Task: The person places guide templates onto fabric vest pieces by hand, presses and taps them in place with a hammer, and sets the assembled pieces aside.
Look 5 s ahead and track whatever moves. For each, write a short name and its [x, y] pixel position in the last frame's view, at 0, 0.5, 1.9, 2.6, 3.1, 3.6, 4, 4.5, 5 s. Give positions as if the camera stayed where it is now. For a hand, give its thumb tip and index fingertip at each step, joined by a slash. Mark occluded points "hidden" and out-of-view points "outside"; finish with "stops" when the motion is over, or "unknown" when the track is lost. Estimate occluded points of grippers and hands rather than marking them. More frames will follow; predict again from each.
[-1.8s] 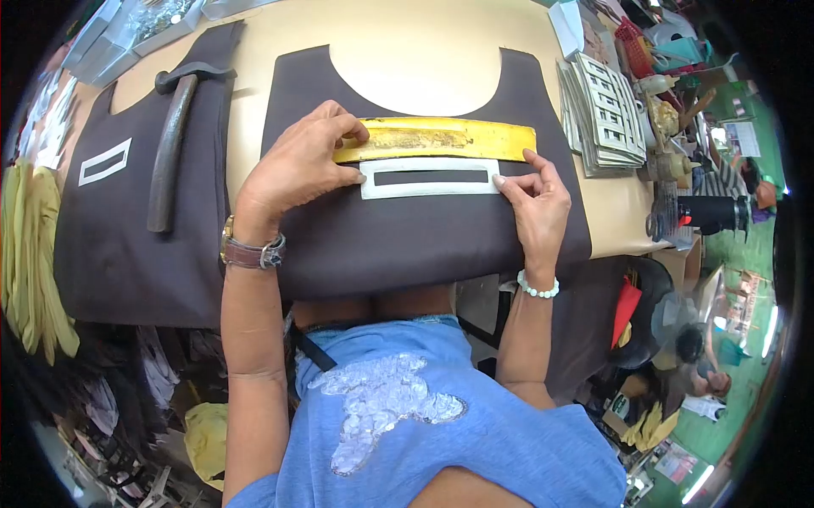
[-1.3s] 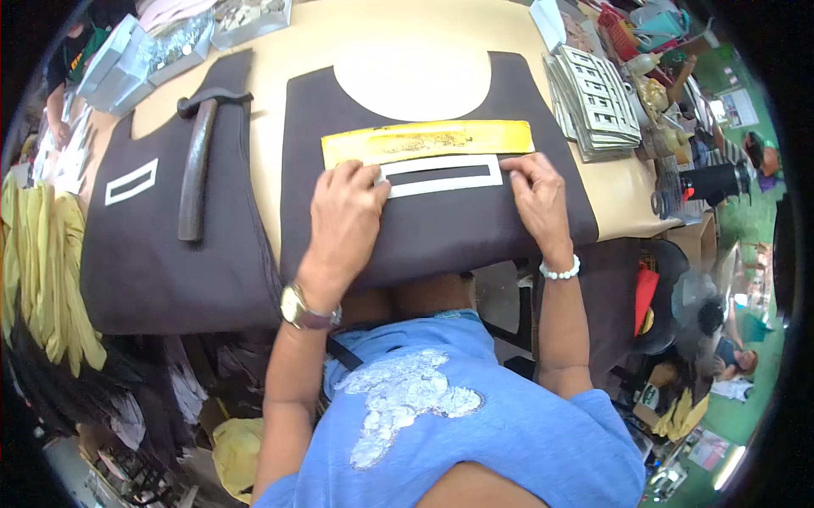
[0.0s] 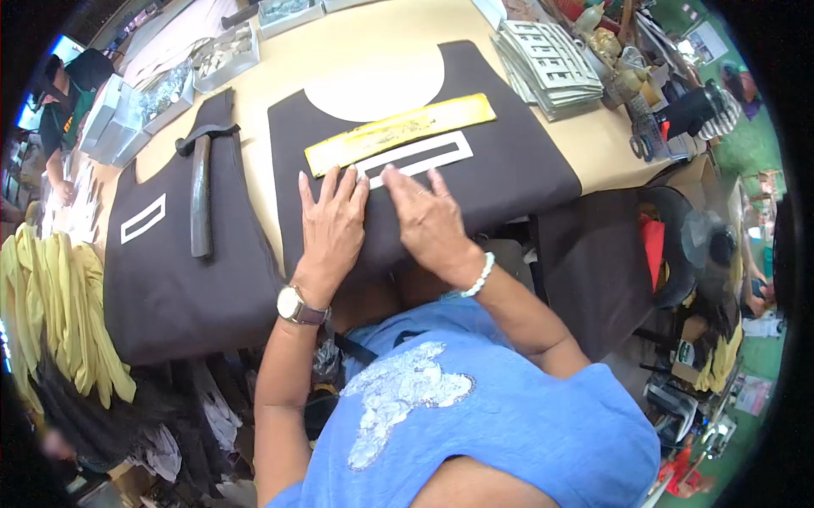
white rectangular frame template: [415, 157] [411, 160] [77, 380] [86, 246] [131, 213] [148, 212] stops
dark brown fabric vest piece: [420, 184] [420, 184] [142, 415] [165, 306] [190, 264] [191, 254] [193, 245] [203, 244] [198, 252]
hammer: [201, 188] [201, 188] hidden hidden hidden hidden hidden [226, 131] [270, 122]
left hand: [347, 207]/[362, 179] [339, 227]/[339, 199] unknown
right hand: [404, 204]/[394, 170] [484, 164]/[476, 139] unknown

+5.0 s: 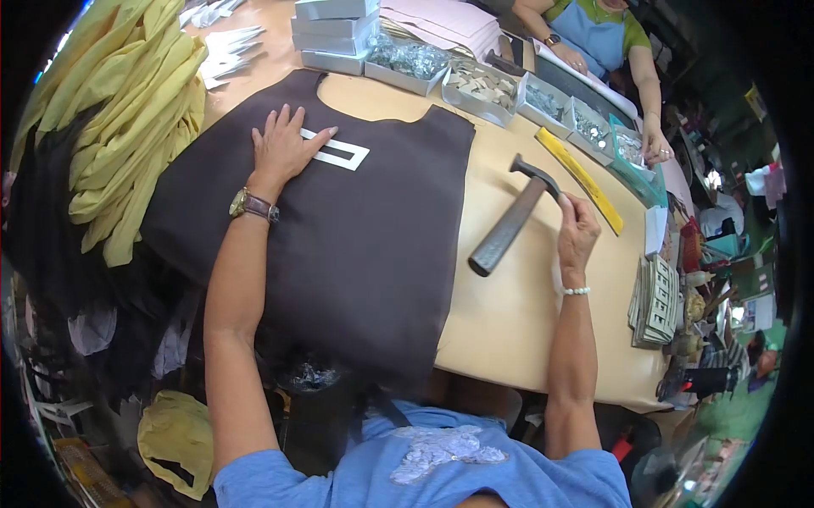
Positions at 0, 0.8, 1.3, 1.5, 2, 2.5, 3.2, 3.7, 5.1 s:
hammer: [516, 213] [392, 196] stops
dark brown fabric vest piece: hidden hidden [590, 468] [590, 468] [590, 468] [591, 464] [600, 461] [596, 464] [577, 455]
left hand: [332, 134]/[297, 109] [327, 134]/[296, 109] [316, 133]/[300, 99] [349, 109]/[335, 61] [545, 358]/[559, 311] [534, 368]/[555, 334] unknown
right hand: [564, 196]/[562, 195] [473, 221]/[494, 195] [605, 408]/[619, 410] [597, 409]/[608, 409] [593, 407]/[597, 403] [602, 414]/[603, 413] [591, 402]/[602, 403] [608, 410]/[609, 409] [604, 416]/[601, 422]

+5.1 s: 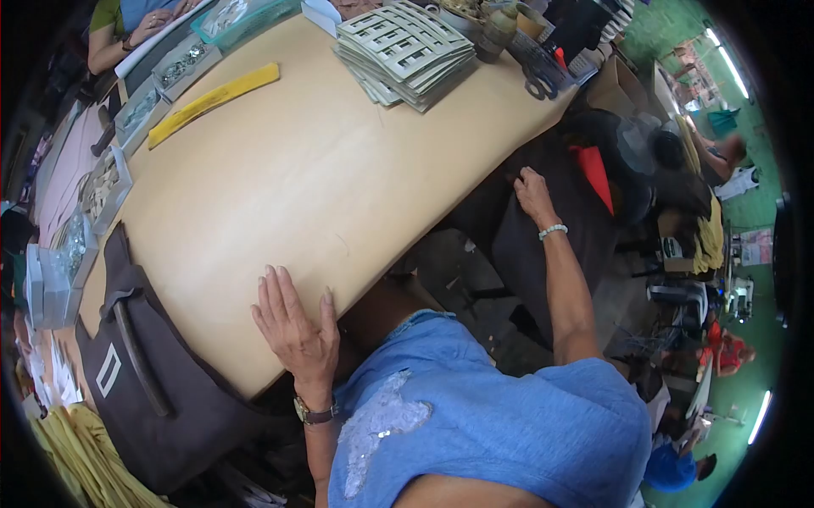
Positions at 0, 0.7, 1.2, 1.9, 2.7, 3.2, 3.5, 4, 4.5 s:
dark brown fabric vest piece: [534, 241] [534, 233] [536, 229] [565, 206] [291, 196] [262, 233] [266, 245] [267, 243] [253, 232]
right hand: [516, 177]/[522, 182] [541, 163]/[543, 176] [554, 158]/[550, 167] [621, 152]/[612, 141] [195, 271]/[189, 221] [317, 194]/[320, 145] [360, 211]/[386, 167] [312, 105]/[319, 74] [285, 67]/[268, 32]

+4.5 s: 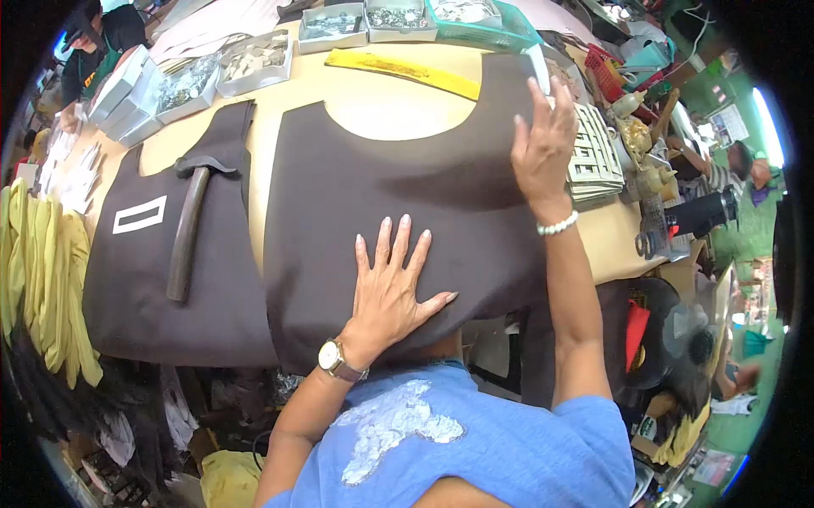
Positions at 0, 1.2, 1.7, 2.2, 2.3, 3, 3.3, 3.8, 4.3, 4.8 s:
yellow guide strip: [404, 70] [365, 51] [403, 207] [404, 209] [403, 209] [403, 193] [404, 191] [408, 191] stops
dark brown fabric vest piece: [401, 216] [413, 250] stops
left hand: [450, 296]/[425, 232] [444, 313]/[431, 266] [397, 270]/[373, 223] [334, 253]/[301, 221] [334, 253]/[304, 222] [336, 253]/[320, 221] stops
right hand: [518, 113]/[530, 79] [403, 35]/[403, 34] [501, 195]/[512, 174] [511, 209]/[524, 188] [510, 208]/[521, 189] [509, 208]/[517, 182] [510, 208]/[519, 183] [509, 209]/[514, 189] [503, 212]/[504, 197] [502, 211]/[502, 198]

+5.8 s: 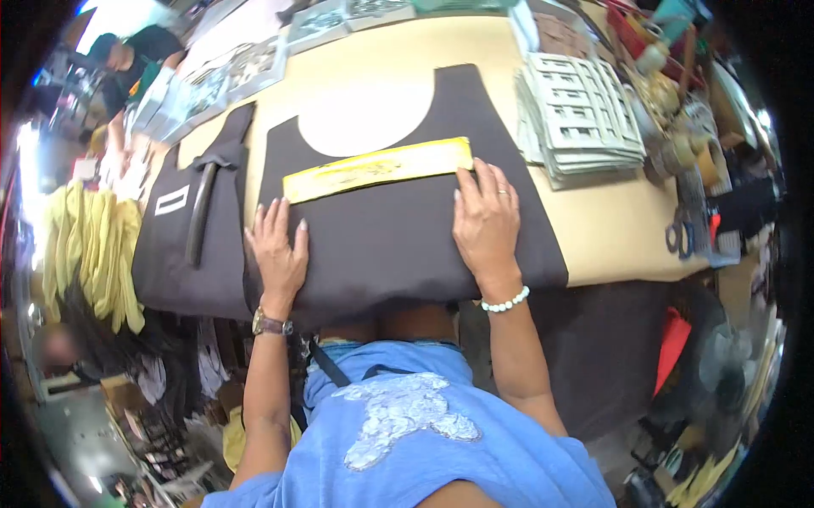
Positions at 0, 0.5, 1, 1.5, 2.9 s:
yellow guide strip: [376, 166] [369, 168] [355, 173] stops

